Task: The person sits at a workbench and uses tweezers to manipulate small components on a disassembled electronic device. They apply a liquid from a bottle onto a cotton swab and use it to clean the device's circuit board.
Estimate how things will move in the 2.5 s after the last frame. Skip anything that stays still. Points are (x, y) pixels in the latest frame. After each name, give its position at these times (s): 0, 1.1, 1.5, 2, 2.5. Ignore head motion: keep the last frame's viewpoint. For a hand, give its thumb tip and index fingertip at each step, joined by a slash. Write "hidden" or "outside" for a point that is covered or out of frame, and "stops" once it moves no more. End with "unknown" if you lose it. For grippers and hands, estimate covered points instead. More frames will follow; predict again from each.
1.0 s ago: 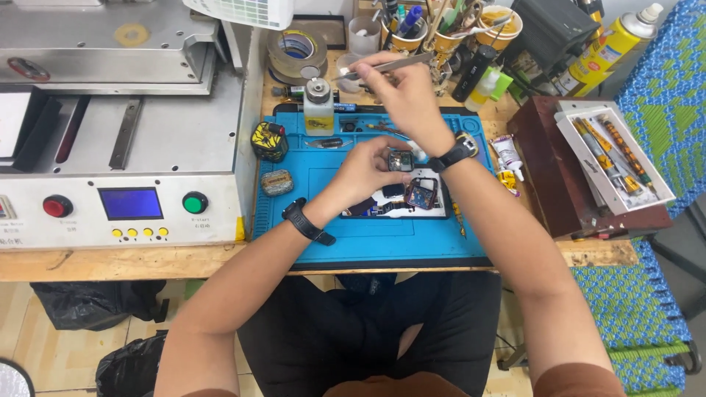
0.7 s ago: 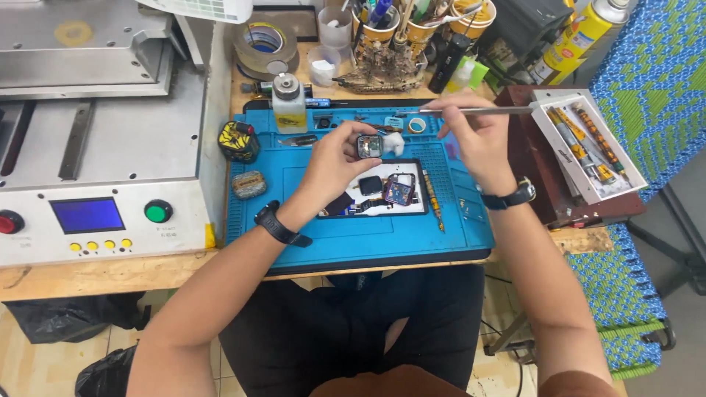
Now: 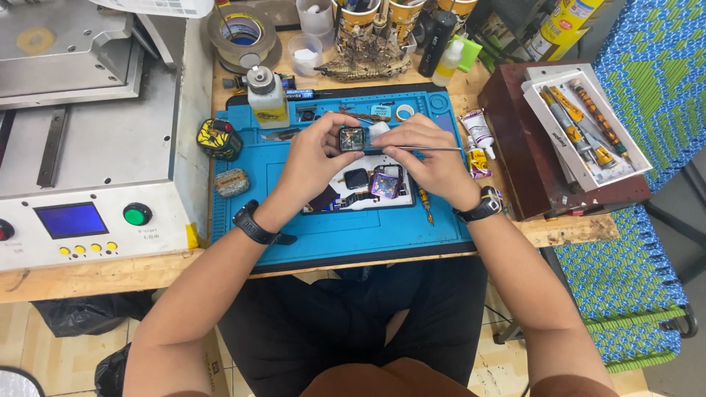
left hand: (356, 155)/(356, 121) (359, 160)/(361, 128) (358, 161)/(361, 127) (360, 162)/(361, 128) (367, 162)/(365, 133)

